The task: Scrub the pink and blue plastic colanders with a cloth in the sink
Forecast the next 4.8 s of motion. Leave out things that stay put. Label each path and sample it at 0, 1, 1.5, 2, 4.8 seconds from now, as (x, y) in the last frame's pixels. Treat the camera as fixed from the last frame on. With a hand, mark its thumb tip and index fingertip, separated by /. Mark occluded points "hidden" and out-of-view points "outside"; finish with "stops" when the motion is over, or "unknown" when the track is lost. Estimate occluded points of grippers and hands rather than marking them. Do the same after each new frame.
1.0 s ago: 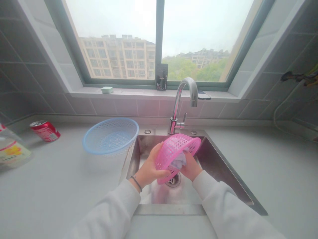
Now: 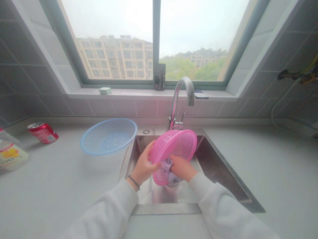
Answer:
pink plastic colander: (174, 155) (179, 159) (176, 165) (175, 159) (176, 159)
pale lavender cloth: (170, 172) (167, 167) (167, 179) (178, 158) hidden
left hand: (163, 163)/(156, 141) (164, 160)/(159, 145) (162, 155)/(157, 147) (171, 174)/(163, 145) (168, 166)/(160, 145)
right hand: (170, 167)/(167, 162) (161, 160)/(158, 157) (165, 172)/(161, 170) (175, 145)/(171, 148) unknown

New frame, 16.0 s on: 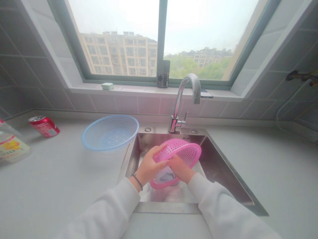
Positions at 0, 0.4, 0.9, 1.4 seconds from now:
pale lavender cloth: (165, 175) (177, 156) (166, 176) (167, 176)
left hand: (170, 161)/(167, 145) (170, 159)/(166, 144) (166, 154)/(164, 142) (170, 163)/(167, 146)
right hand: (162, 159)/(159, 155) (174, 145)/(172, 149) (162, 169)/(157, 164) (164, 160)/(160, 156)

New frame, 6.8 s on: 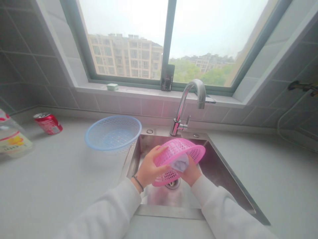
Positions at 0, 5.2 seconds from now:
pale lavender cloth: (180, 163) (178, 172)
right hand: (177, 149)/(169, 148) (174, 154)/(170, 156)

